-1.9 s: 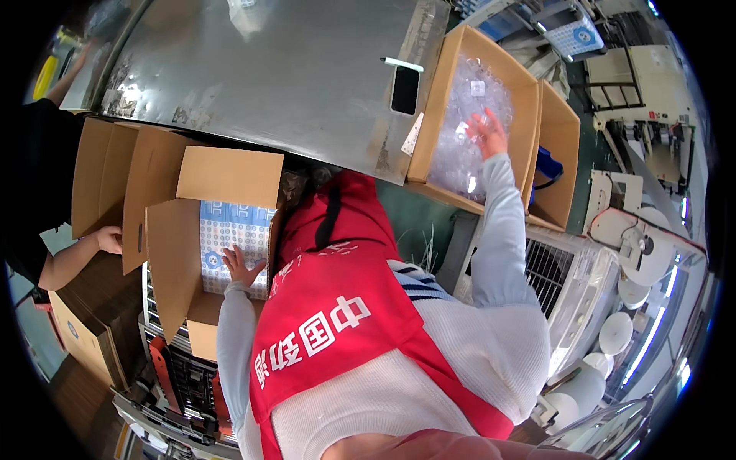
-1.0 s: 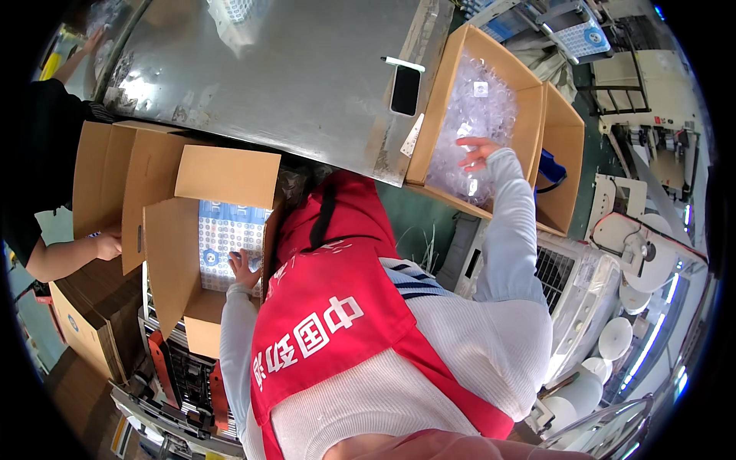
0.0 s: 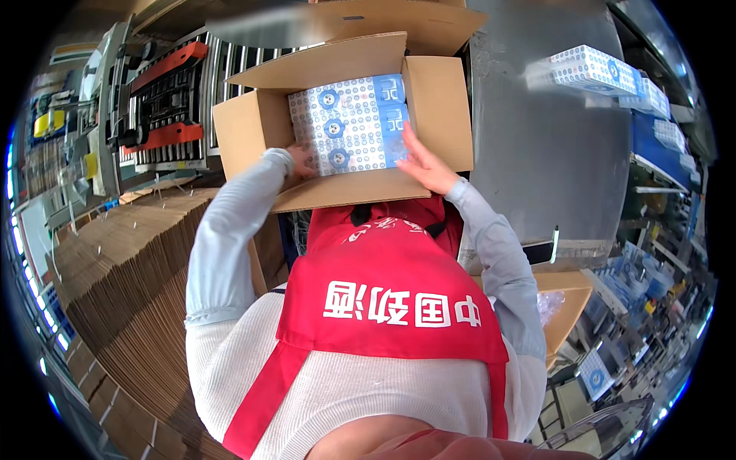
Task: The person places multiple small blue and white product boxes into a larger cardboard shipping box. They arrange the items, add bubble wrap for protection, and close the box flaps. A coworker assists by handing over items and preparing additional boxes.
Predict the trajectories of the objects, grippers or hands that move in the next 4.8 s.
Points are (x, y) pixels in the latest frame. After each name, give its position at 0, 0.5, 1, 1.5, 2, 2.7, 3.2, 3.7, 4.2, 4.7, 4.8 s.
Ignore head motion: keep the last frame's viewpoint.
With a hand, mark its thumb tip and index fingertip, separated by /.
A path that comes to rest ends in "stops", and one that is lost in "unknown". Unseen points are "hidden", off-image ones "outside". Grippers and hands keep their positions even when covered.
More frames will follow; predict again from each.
blue and white product box: (589, 69) (579, 66) (536, 65) (511, 59) (509, 60) (505, 77) (517, 103) (516, 96) (513, 102) (515, 117) (512, 124)
blue and white product box: (646, 94) (646, 94) (641, 84) (608, 68) (557, 87) (553, 95) (554, 131) (553, 128) (549, 132) (553, 148) (552, 158)
blue and white product box: (670, 136) (670, 136) (670, 136) (670, 136) (647, 111) (601, 118) (590, 162) (591, 162) (587, 165) (585, 180) (581, 189)
left hand: (314, 174)/(313, 153) (413, 51)/(414, 39) (537, 103)/(561, 75) (532, 88)/(541, 57) (541, 94)/(542, 59) (537, 112)/(531, 64) (536, 153)/(545, 105) (538, 144)/(544, 103) (536, 138)/(515, 74) (533, 155)/(523, 86) (531, 154)/(514, 93)
right hand: (408, 156)/(411, 123) (591, 83)/(597, 48) (589, 62)/(600, 41) (582, 54)/(590, 51) (620, 73)/(631, 77) (555, 123)/(563, 119) (544, 171)/(557, 166) (546, 168)/(565, 152) (547, 168)/(565, 152) (544, 184)/(566, 171) (557, 199)/(574, 188)

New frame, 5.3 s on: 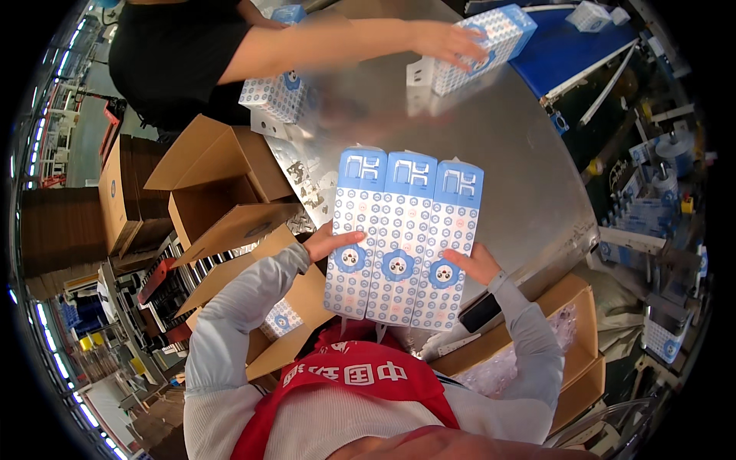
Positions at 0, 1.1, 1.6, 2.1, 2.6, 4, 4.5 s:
brown cardboard shipping box: (270, 310) (270, 310) (270, 310) (270, 310) (270, 310) (238, 311) (180, 319)
blue and white product box: (354, 233) (236, 283) (240, 281) (242, 287) (242, 287) hidden hidden
blue and white product box: (401, 239) (236, 321) (246, 318) (254, 316) (254, 316) hidden hidden
blue and white product box: (449, 245) (238, 357) (249, 354) (264, 348) (267, 342) hidden hidden
left hand: (362, 236)/(361, 221) (224, 326)/(212, 308) (235, 332)/(222, 313) (239, 343)/(226, 326) (242, 339)/(231, 324) (229, 308)/(216, 305) (186, 300)/(170, 291)
right hand: (447, 254)/(445, 242) (323, 277)/(337, 248) (242, 289)/(242, 272) (285, 347)/(297, 328) (282, 322)/(268, 307) (283, 285)/(274, 271) (227, 284)/(234, 277)

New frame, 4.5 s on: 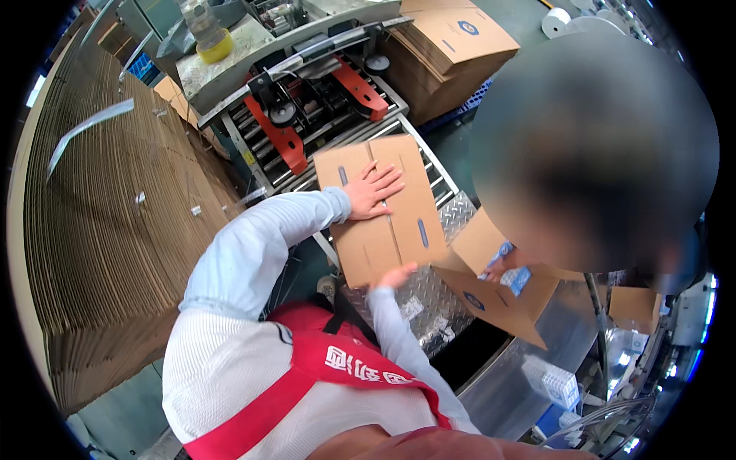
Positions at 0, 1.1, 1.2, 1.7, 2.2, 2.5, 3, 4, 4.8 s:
brown cardboard shipping box: (379, 210) (330, 115) (330, 115) (330, 115) (330, 115) hidden hidden hidden hidden
brown cardboard shipping box: hidden hidden hidden hidden hidden hidden (528, 456) (478, 394) (461, 378)
left hand: (392, 202)/(402, 171) (352, 181)/(361, 158) (345, 260)/(347, 246) (161, 313)/(160, 303) unknown
right hand: (417, 264)/(412, 257) (408, 358)/(406, 363) (414, 355)/(412, 358) (414, 354)/(420, 347) (418, 350)/(421, 345) (441, 340)/(444, 335) (472, 416)/(498, 413) (509, 375)/(530, 375) (494, 399)/(502, 387)

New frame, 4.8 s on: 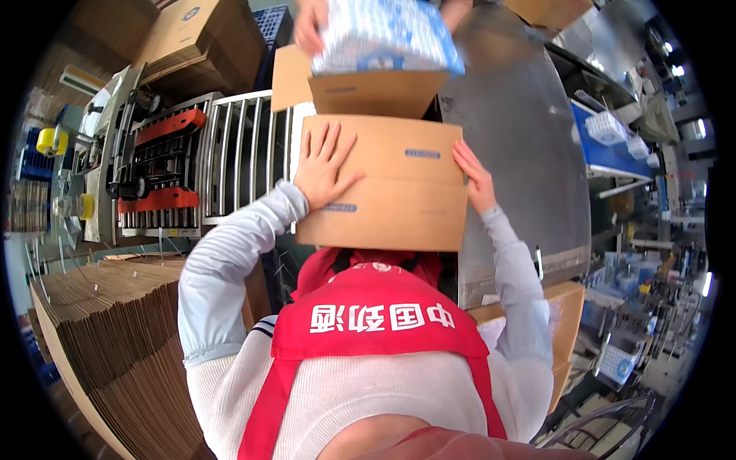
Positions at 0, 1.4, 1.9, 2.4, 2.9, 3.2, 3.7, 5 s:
brown cardboard shipping box: (382, 182) (337, 191) (382, 184) stops
blue and white product box: (606, 128) (606, 128) (606, 128) (592, 121) (591, 128) (614, 128) (449, 164) (373, 213)
blue and white product box: (637, 147) (637, 147) (637, 147) (637, 147) (616, 123) (590, 115) (557, 99) (358, 199)
left hand: (357, 176)/(356, 139) (267, 177)/(271, 175) (288, 159)/(287, 171) (367, 165)/(371, 149) (518, 140)/(511, 98) (515, 147)/(510, 96) (376, 207)/(367, 160) (339, 215)/(333, 186)
right hand: (471, 173)/(457, 153) (418, 189)/(424, 188) (443, 182)/(450, 187) (550, 120)/(554, 93) (558, 114)/(564, 95) (540, 99)/(560, 82) (543, 117)/(524, 121) (497, 107)/(495, 92)

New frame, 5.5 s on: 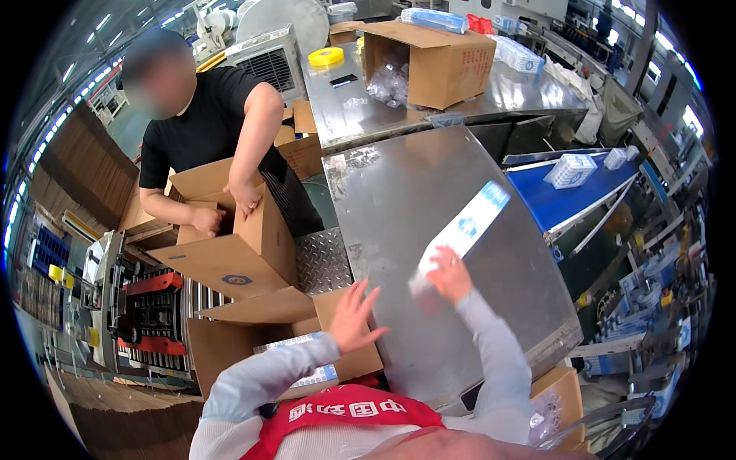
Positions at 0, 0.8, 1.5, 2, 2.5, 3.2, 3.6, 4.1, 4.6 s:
blue and white product box: (462, 236) (280, 345) (279, 323) stops
clear plastic packing piece: hidden hidden hidden (476, 448) outside (316, 335) (323, 365) hidden hidden
left hand: (382, 326)/(377, 292) (259, 353)/(267, 311) (303, 357)/(297, 319) (286, 353)/(290, 323) (288, 363)/(291, 329) (288, 374)/(286, 346) (283, 386)/(285, 354) (286, 388)/(285, 364) (278, 386)/(275, 387)
right hand: (440, 268)/(441, 257) (463, 427)/(476, 428) (459, 428)/(476, 426) (465, 446)/(479, 444) outside (295, 351)/(297, 331) (359, 322)/(364, 306) (555, 407)/(564, 404) (343, 315)/(333, 286)

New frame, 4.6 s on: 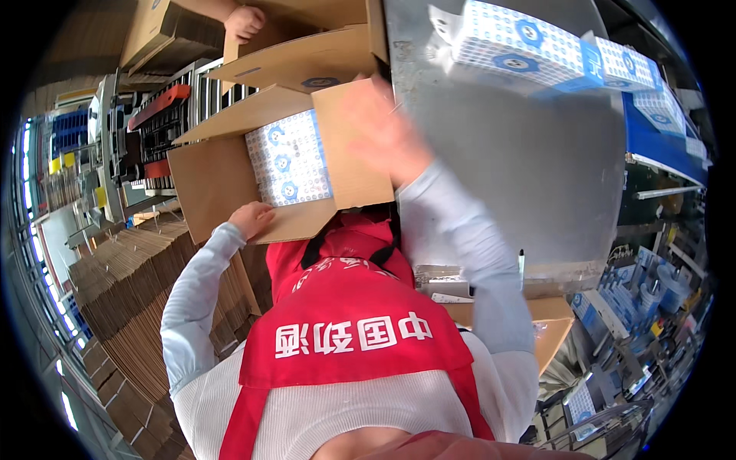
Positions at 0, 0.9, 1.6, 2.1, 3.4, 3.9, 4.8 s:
brown cardboard shipping box: (282, 161) (269, 164) (269, 164) (269, 164) (269, 164) (269, 164) (263, 174)
blue and white product box: (520, 44) (479, 51) (461, 35) (469, 149) (199, 161) (240, 152) (243, 150)
blue and white product box: (621, 64) (596, 59) (493, 62) (482, 178) (220, 184) (252, 181) (213, 185)
blue and white product box: (660, 110) (660, 110) (624, 86) (519, 210) (226, 218) (235, 223) (269, 213)
left hand: (275, 212)/(273, 211) (470, 64)/(472, 23) (469, 49)/(450, 9) (444, 169)/(448, 118) (223, 175)/(217, 148) (246, 173)/(242, 146) (241, 211)/(232, 181)
right hand: (363, 140)/(354, 97) (558, 25)/(575, 21) (597, 46)/(611, 55) (504, 226)/(529, 217) (326, 182)/(343, 156) (263, 224)/(278, 211) (279, 193)/(288, 159)

